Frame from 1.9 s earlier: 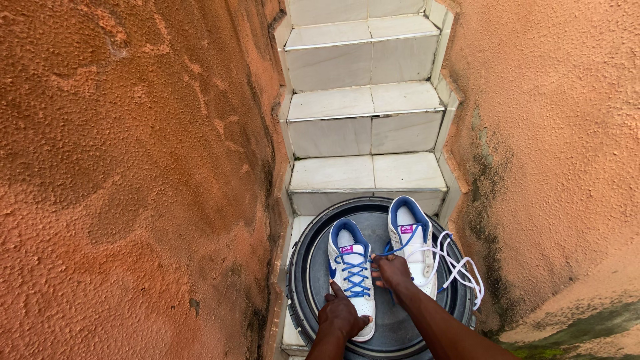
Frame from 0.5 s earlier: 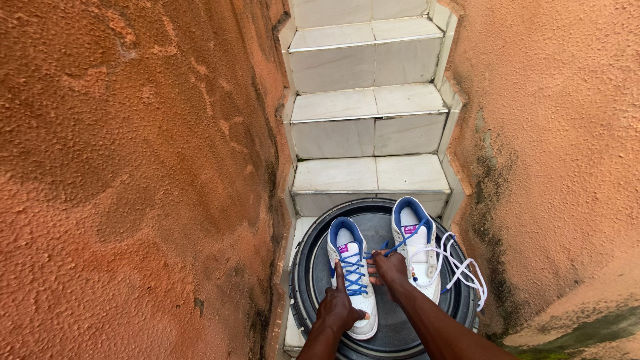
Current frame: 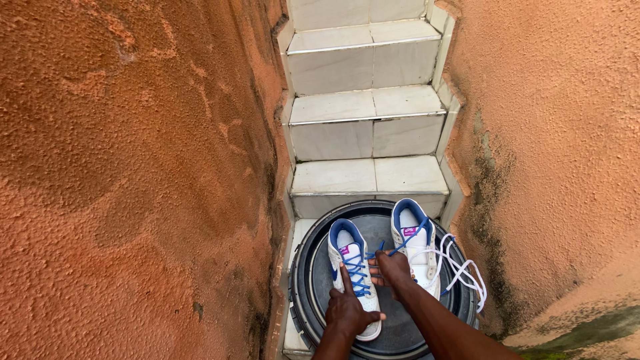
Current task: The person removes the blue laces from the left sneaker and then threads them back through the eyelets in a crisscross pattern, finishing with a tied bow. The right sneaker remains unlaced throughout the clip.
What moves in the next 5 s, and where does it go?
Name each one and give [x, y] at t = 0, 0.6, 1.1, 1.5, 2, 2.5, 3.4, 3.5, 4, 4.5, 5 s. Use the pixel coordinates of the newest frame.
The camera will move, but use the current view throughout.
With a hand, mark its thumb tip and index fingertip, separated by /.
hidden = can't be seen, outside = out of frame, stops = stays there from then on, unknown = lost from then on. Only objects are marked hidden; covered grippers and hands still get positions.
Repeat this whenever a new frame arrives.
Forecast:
left hand: [381, 318]/[336, 264] [375, 318]/[336, 270] [370, 322]/[328, 276] [375, 321]/[326, 283] stops
right hand: [378, 254]/[377, 256] [376, 254]/[374, 258] [375, 252]/[370, 262] [372, 255]/[372, 267] [369, 267]/[374, 255] [371, 255]/[369, 267] [369, 261]/[374, 264] [373, 262]/[372, 267] [380, 259]/[384, 254] [394, 252]/[386, 247] [404, 227]/[396, 219]

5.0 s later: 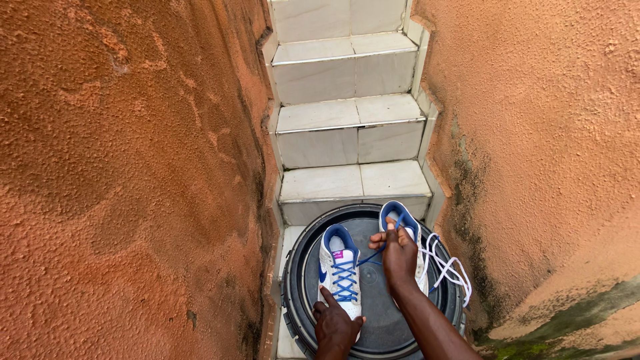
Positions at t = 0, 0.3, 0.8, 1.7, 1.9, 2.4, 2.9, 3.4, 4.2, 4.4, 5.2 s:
blue shoelace: [351, 272] [352, 274] [351, 273] [342, 274] [343, 274] [341, 280] [338, 281] [338, 279] [340, 271] stops
left hand: [366, 321]/[316, 287] [365, 323]/[317, 289] [365, 313]/[318, 290] [324, 254]/[320, 258] [330, 251]/[322, 257] [327, 256]/[322, 263] [325, 255]/[323, 263] [324, 258]/[323, 263] [282, 266]/[290, 271] [290, 269]/[298, 276] [300, 256]/[305, 259]
right hand: [392, 226]/[383, 219] [392, 212]/[384, 204] [391, 209]/[387, 193] [356, 247]/[350, 243] [350, 250]/[347, 254] [337, 251]/[333, 253] [337, 261]/[328, 258] [333, 258]/[328, 255] [349, 269]/[351, 255] [360, 265]/[361, 256] [367, 256]/[362, 255]

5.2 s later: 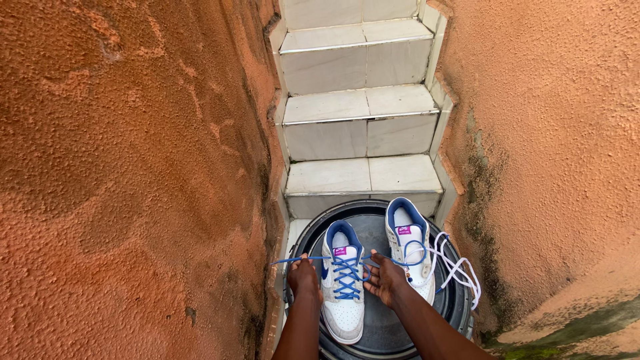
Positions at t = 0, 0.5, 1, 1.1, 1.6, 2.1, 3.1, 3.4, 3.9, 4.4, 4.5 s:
left hand: [306, 253]/[310, 256] [305, 256]/[312, 259] [313, 254]/[318, 260] [319, 255]/[324, 260] [322, 258]/[327, 261] [323, 259]/[327, 263] [326, 264]/[331, 270] [324, 263]/[330, 268] [322, 262]/[327, 267] stops
right hand: [375, 255]/[369, 254] [376, 258]/[369, 257] [371, 258]/[366, 262] [361, 260]/[361, 266] [348, 264]/[353, 263] [342, 255]/[345, 258] [343, 257]/[351, 264] [341, 259]/[349, 265] [364, 267]/[365, 284] [377, 256]/[372, 261] [379, 256]/[375, 260]

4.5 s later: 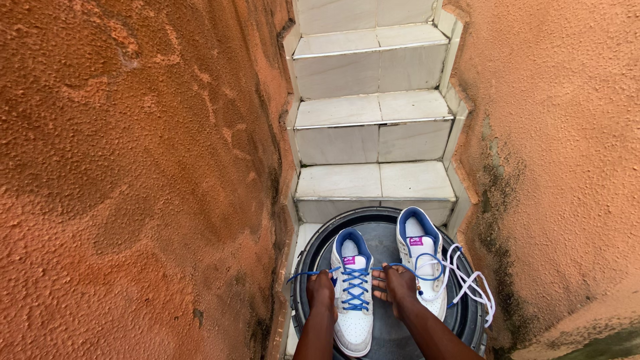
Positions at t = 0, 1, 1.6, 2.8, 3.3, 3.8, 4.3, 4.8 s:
blue shoelace: [355, 282] [352, 282] [353, 282] [364, 284] [366, 289] [364, 293] [353, 278] [354, 277]
left hand: [325, 272]/[330, 274] [281, 238]/[289, 234] [275, 237]/[279, 230] [359, 259]/[357, 259] [364, 267]/[362, 263] [366, 268]/[365, 262] [340, 259]/[340, 257] [366, 309]/[320, 285]
right hand: [386, 265]/[381, 269] [408, 208]/[399, 203] [420, 209]/[416, 212] [370, 264]/[369, 264] [373, 264]/[367, 263] [376, 266]/[372, 263] [383, 260]/[379, 263] [379, 259]/[377, 265]

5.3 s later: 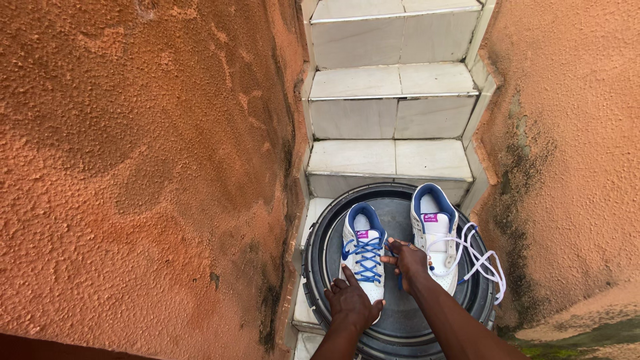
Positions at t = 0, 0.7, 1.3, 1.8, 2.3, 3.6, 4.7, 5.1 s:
blue shoelace: [367, 255] [367, 256] [369, 255] [369, 255] [368, 254] [370, 254] [369, 267] [367, 268]
right hand: [393, 242]/[389, 243] [399, 242]/[392, 243] [391, 240]/[389, 245] [401, 239]/[396, 242] [389, 240]/[386, 245] [403, 226]/[402, 224] [361, 244]/[358, 239] [356, 243]/[362, 249]

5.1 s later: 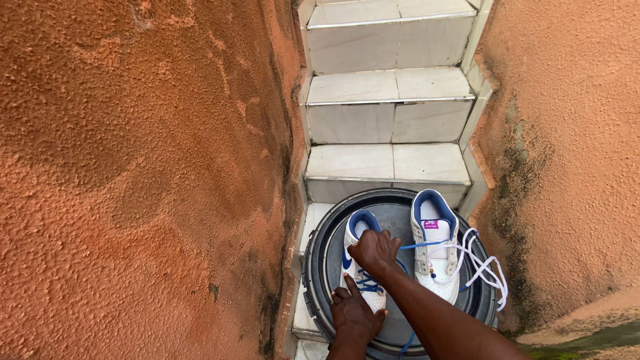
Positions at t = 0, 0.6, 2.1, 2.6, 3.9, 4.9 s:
blue shoelace: [370, 278] [372, 265] [372, 263] [371, 263] [375, 264] [377, 263]
right hand: [359, 252]/[364, 258] [378, 225]/[382, 227] [389, 244]/[386, 256] [391, 241]/[389, 251] [400, 252]/[397, 255] [397, 209]/[392, 212]

